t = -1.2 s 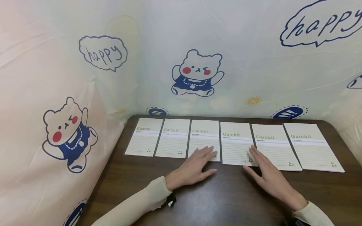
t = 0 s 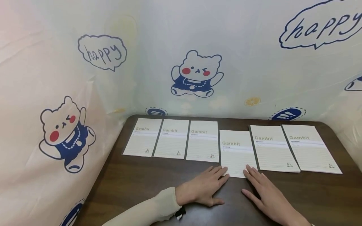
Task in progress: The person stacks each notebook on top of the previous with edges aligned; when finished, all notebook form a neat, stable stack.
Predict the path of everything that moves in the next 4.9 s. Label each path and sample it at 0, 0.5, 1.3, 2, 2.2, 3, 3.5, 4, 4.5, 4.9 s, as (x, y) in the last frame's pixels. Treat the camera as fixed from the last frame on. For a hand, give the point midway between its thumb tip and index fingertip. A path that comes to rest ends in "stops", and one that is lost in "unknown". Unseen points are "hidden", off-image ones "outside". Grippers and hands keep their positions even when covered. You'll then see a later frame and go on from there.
white Gambit notebook: (238, 153) (238, 154) (239, 154) (239, 153) (239, 154) (224, 143) (210, 141) (204, 140) stops
left hand: (223, 189) (226, 193) (215, 165) (217, 167) (217, 167) (201, 157) (187, 154) (182, 153) stops
right hand: (237, 180) (237, 183) (258, 170) (255, 171) (254, 170) (237, 163) (221, 157) (214, 156) stops

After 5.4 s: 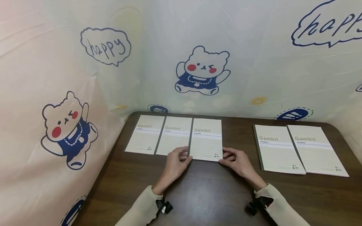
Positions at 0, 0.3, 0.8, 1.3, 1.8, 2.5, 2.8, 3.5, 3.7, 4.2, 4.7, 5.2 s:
white Gambit notebook: (175, 135) (175, 135) (175, 135) (175, 135) (175, 135) (175, 136) (174, 140) (172, 152) (171, 154) stops
left hand: (185, 152) (185, 153) (180, 151) (166, 148) (166, 155) (167, 159) (166, 164) (164, 178) (164, 180) (159, 169) (149, 162) (144, 160)
right hand: (216, 155) (216, 155) (217, 152) (208, 148) (181, 159) (173, 168) (173, 172) (171, 189) (170, 192) (172, 183) (180, 173) (184, 171)

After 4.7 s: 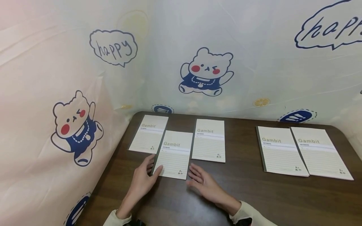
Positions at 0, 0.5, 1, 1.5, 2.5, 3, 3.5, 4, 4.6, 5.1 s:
white Gambit notebook: (174, 154) (173, 154) (171, 155) (174, 152) (207, 140) (211, 138) stops
left hand: (153, 160) (148, 158) (146, 162) (150, 159) (184, 147) (189, 145) stops
right hand: (183, 172) (187, 171) (181, 170) (185, 166) (217, 154) (221, 152) stops

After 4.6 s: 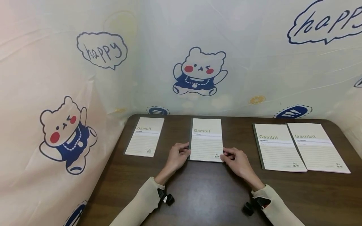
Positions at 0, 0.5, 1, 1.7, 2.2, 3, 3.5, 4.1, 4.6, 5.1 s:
white Gambit notebook: (145, 136) (145, 136) (145, 136) (145, 136) (145, 136) (146, 136) (149, 139) (157, 145) (164, 150) (164, 150)
left hand: (184, 147) (185, 147) (183, 147) (162, 147) (139, 150) (138, 157) (145, 164) (156, 175) (162, 183) (160, 180)
right hand: (217, 153) (217, 152) (216, 149) (185, 157) (162, 165) (144, 167) (150, 168) (162, 175) (170, 183) (169, 180)

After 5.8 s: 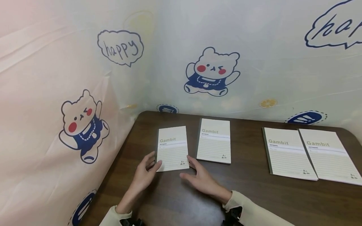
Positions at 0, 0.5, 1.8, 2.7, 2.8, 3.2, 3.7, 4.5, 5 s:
white Gambit notebook: (172, 148) (170, 153) (192, 146) (213, 141) stops
left hand: (152, 157) (146, 161) (168, 155) (191, 148) (192, 148) (192, 146) stops
right hand: (179, 165) (183, 165) (201, 158) (223, 153) (224, 153) stops

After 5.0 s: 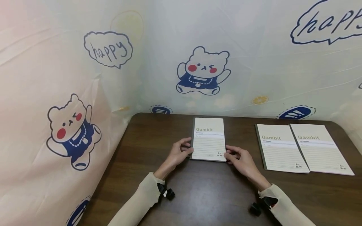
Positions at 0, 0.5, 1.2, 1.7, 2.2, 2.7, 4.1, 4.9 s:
white Gambit notebook: (281, 147) (281, 147) (281, 147) (280, 147) (277, 147) (266, 150) (263, 152) (268, 162)
left hand: (187, 144) (204, 147) (246, 173) (268, 180) (263, 180) (250, 183) (246, 157) (243, 163)
right hand: (221, 151) (238, 157) (274, 165) (285, 173) (281, 174) (268, 179) (283, 165) (281, 176)

